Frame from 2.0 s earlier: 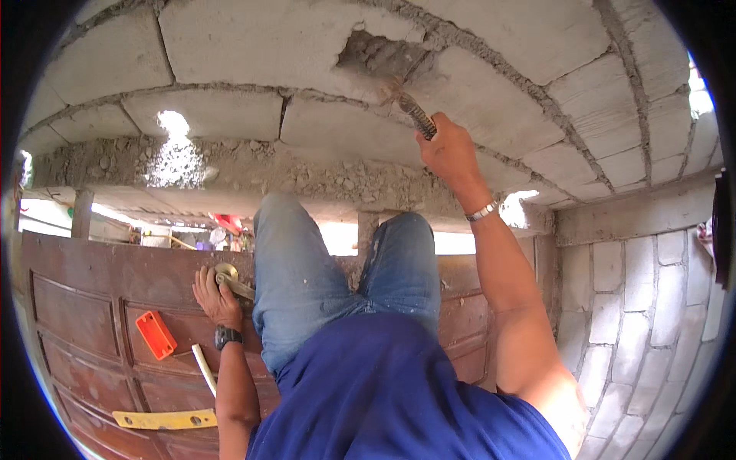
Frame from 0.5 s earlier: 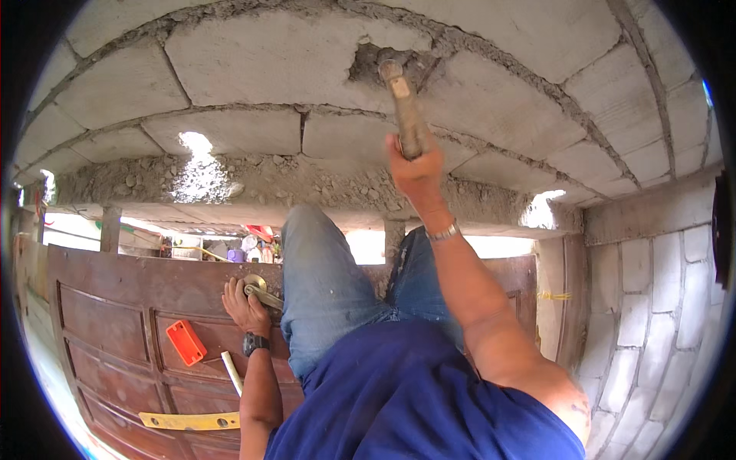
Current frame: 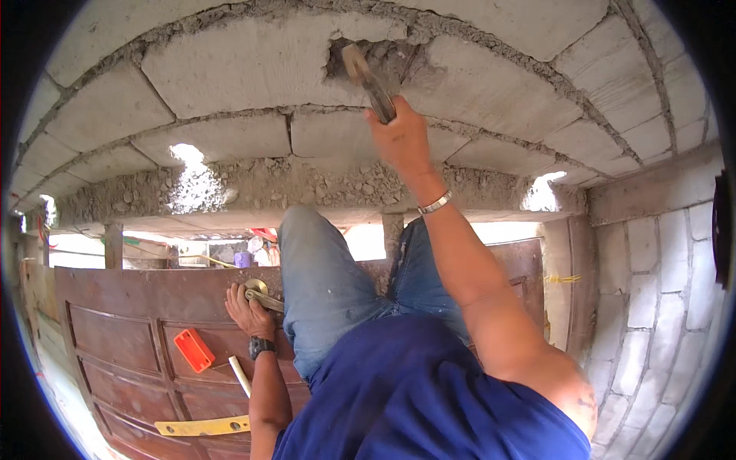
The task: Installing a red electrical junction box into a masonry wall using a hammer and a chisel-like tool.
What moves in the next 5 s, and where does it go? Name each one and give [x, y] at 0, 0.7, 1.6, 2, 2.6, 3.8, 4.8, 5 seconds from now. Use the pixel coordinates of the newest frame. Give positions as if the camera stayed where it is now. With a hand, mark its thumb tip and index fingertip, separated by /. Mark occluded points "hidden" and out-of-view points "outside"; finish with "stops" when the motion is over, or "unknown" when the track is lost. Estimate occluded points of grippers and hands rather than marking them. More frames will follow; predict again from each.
claw hammer with orange-tipped grip: [377, 94] [455, 155] [281, 362] [282, 349] hidden hidden hidden hidden
red plastic junction box: [194, 350] [194, 350] [187, 338] [179, 329] [367, 92] [369, 60] stops
left hand: [254, 295]/[242, 283] [252, 296]/[240, 285] [203, 334]/[188, 347] [174, 333]/[179, 319] [361, 87]/[364, 93] [382, 44]/[367, 55] stops
right hand: [374, 109]/[388, 105] [421, 172]/[424, 191] [291, 348]/[287, 343] [285, 312]/[265, 292] [427, 237]/[434, 227] [427, 232]/[433, 227] stops

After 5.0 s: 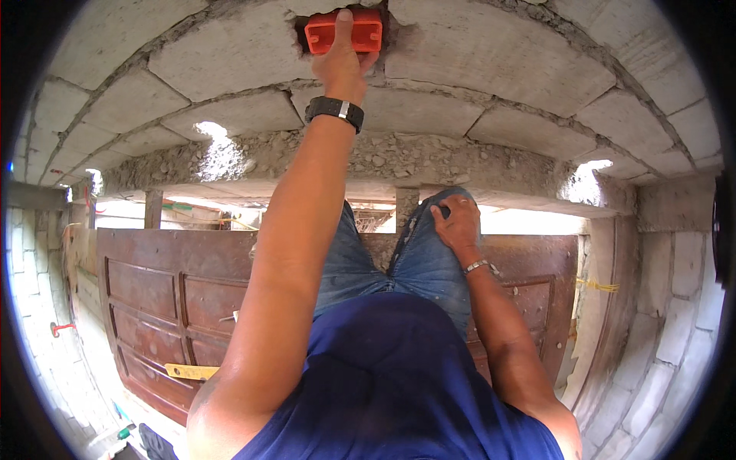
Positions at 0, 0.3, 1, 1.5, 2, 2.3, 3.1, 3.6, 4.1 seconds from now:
red plastic junction box: [344, 33] [344, 33] [342, 33] [343, 32] [344, 32] [343, 32] [343, 33] [341, 42] [263, 187]
left hand: [346, 15]/[345, 28] [347, 15]/[346, 29] [348, 13]/[349, 26] [347, 16]/[346, 30] [346, 14]/[345, 28] [346, 15]/[346, 28] [347, 14]/[347, 28] [336, 32]/[343, 37] [240, 184]/[262, 167]

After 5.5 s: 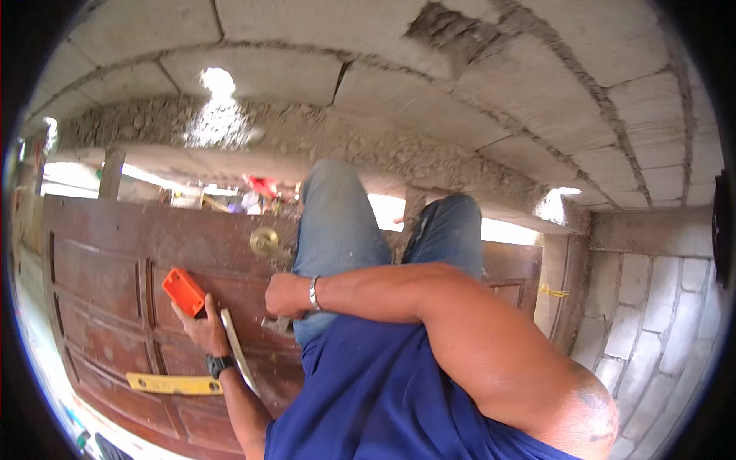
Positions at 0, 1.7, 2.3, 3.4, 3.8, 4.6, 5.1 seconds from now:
claw hammer with orange-tipped grip: [281, 317] [432, 49] [463, 103] [464, 55] [447, 43] [297, 287] [261, 283]
red plastic junction box: [184, 291] [176, 283] [179, 286] [181, 285] [175, 298] [182, 327] [158, 336]
left hand: [207, 297]/[173, 299] [191, 283]/[174, 292] [189, 284]/[174, 294] [195, 281]/[180, 291] [194, 286]/[183, 297] [199, 328]/[182, 338] [168, 330]/[153, 346]
right hand: [291, 309]/[287, 306] [419, 49]/[410, 66] [447, 109]/[440, 123] [461, 67]/[488, 65] [451, 63]/[469, 68] [314, 288]/[317, 264] [272, 291]/[279, 273]

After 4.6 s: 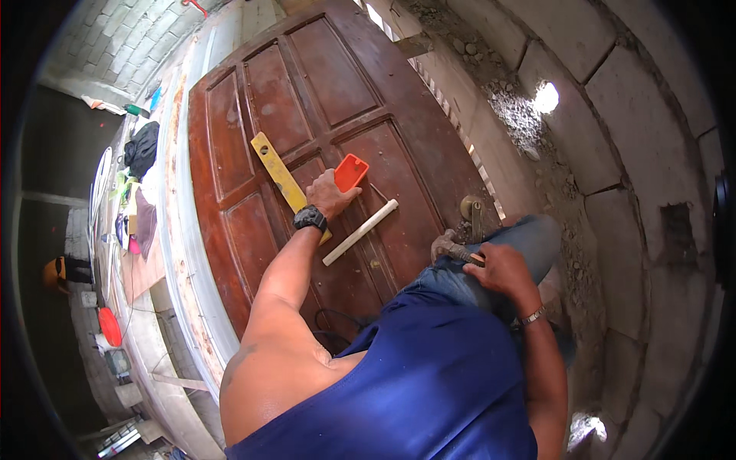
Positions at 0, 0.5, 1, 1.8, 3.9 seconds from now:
claw hammer with orange-tipped grip: [463, 254] [449, 226] [435, 218] [401, 230] [401, 230]
red plastic junction box: [350, 172] [325, 154] [326, 146] [303, 162] [303, 162]
left hand: [359, 189]/[337, 177] [339, 161]/[310, 153] [362, 149]/[346, 136] [376, 172]/[373, 155] [372, 179]/[363, 149]
right hand: [469, 268]/[486, 260] [447, 236]/[461, 234] [432, 226]/[441, 218] [434, 243]/[441, 234] unknown

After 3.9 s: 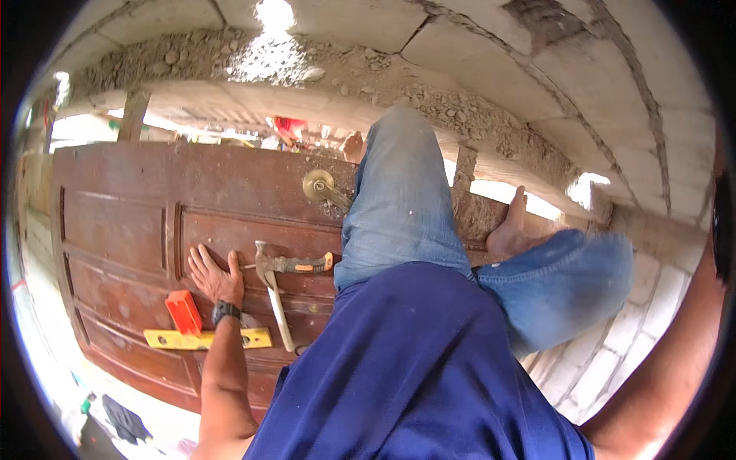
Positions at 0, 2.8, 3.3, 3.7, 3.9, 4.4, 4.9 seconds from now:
left hand: [231, 253]/[198, 245] [239, 252]/[202, 245] [237, 245]/[215, 242] [332, 304]/[313, 302] [453, 378]/[436, 374] [572, 443]/[565, 416] outside/[561, 454]

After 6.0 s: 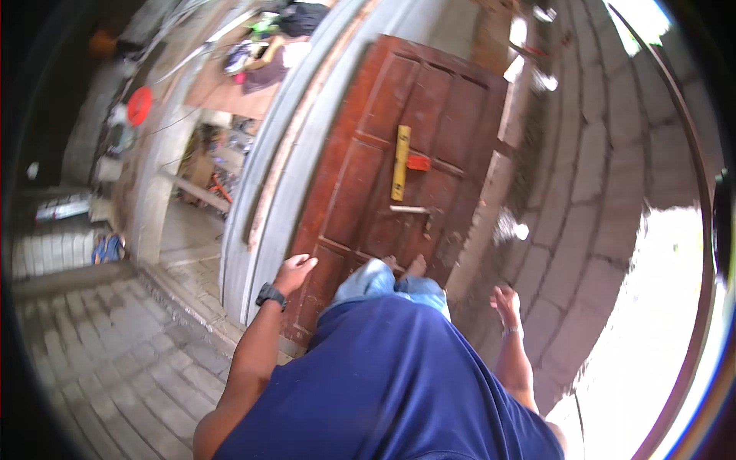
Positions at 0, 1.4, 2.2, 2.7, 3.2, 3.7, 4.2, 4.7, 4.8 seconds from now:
left hand: [314, 262]/[308, 259] [293, 127]/[291, 135] [346, 57]/[340, 70] outside outside/[379, 3] outside outside outside outside
right hand: [495, 289]/[493, 294] [495, 168]/[495, 171] [514, 51]/[512, 55] [499, 27]/[500, 34] [525, 23]/[525, 29] outside outside outside outside

